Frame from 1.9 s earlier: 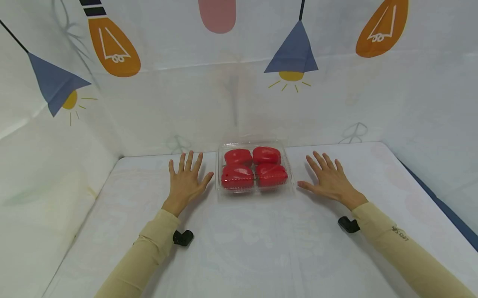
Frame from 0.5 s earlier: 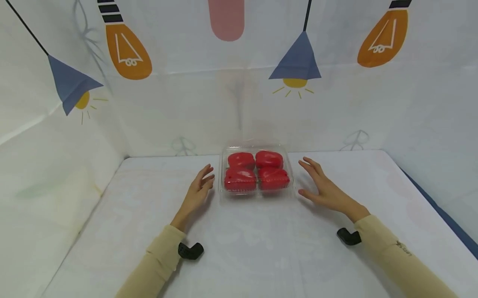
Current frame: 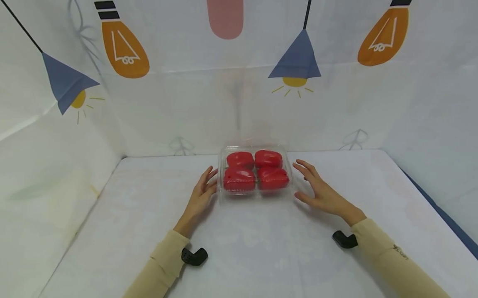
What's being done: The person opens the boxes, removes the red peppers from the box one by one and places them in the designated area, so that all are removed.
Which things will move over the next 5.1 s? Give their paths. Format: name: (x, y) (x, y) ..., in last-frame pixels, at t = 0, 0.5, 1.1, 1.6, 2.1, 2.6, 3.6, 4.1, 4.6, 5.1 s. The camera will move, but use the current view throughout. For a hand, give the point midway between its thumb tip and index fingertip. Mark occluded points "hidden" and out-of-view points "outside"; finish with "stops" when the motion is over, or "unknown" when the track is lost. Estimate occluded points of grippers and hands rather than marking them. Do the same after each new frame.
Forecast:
left hand: (214, 178) (222, 183) stops
right hand: (296, 182) (289, 186) (282, 185) stops

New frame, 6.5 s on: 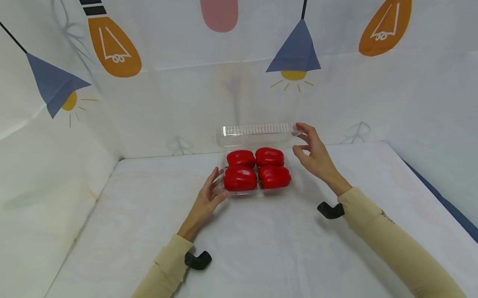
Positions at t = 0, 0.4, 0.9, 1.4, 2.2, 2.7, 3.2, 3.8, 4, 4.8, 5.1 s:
right hand: (298, 136) (293, 130) (290, 126) (289, 128) (290, 138) (287, 154) (283, 167) (276, 177) (276, 178) stops

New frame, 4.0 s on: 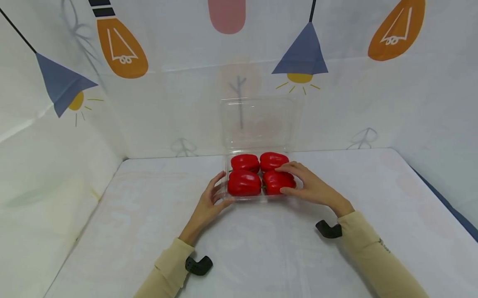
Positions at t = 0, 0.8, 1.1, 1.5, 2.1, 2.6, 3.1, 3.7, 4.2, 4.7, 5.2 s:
red bell pepper: (279, 183) (277, 182) (278, 183) (278, 183) (279, 182) (279, 181) (282, 181) (283, 182) (285, 179) (288, 169) (295, 160)
right hand: (281, 183) (278, 184) (279, 186) (280, 185) (280, 182) (280, 180) (283, 177) (286, 180) (291, 177) (297, 169) (305, 160)

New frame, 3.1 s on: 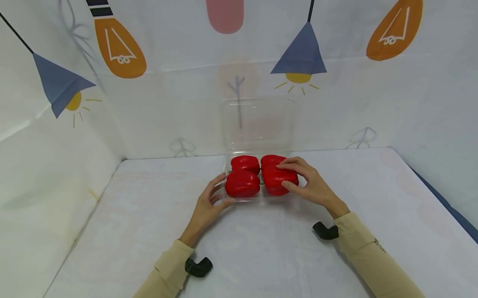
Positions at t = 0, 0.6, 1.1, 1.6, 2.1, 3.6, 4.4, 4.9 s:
red bell pepper: (281, 181) (282, 182) (284, 178) (287, 169) (294, 160) (310, 153) (312, 159) (311, 160)
right hand: (282, 177) (285, 180) (290, 176) (296, 169) (304, 160) (325, 153) (326, 157) (326, 159)

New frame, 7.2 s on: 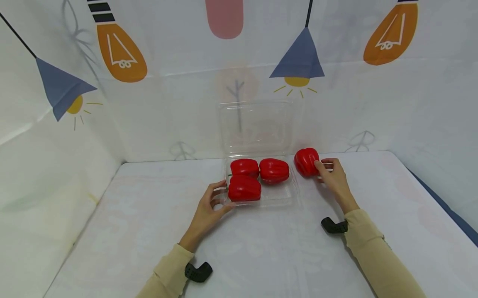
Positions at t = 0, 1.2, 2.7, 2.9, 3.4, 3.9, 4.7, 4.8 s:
right hand: (324, 161) (326, 155) (293, 167) (287, 170) (277, 173) (271, 175) stops

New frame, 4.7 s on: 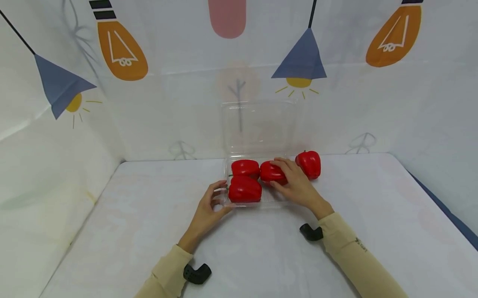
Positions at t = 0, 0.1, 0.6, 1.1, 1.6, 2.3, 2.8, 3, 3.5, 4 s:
red bell pepper: (274, 172) (274, 172) (276, 171) (278, 170) (280, 169) (294, 162) (298, 159) (301, 156) (312, 151) (319, 151)
right hand: (273, 175) (273, 175) (274, 174) (277, 172) (280, 170) (296, 162) (303, 157) (309, 154) (321, 146) (328, 145)

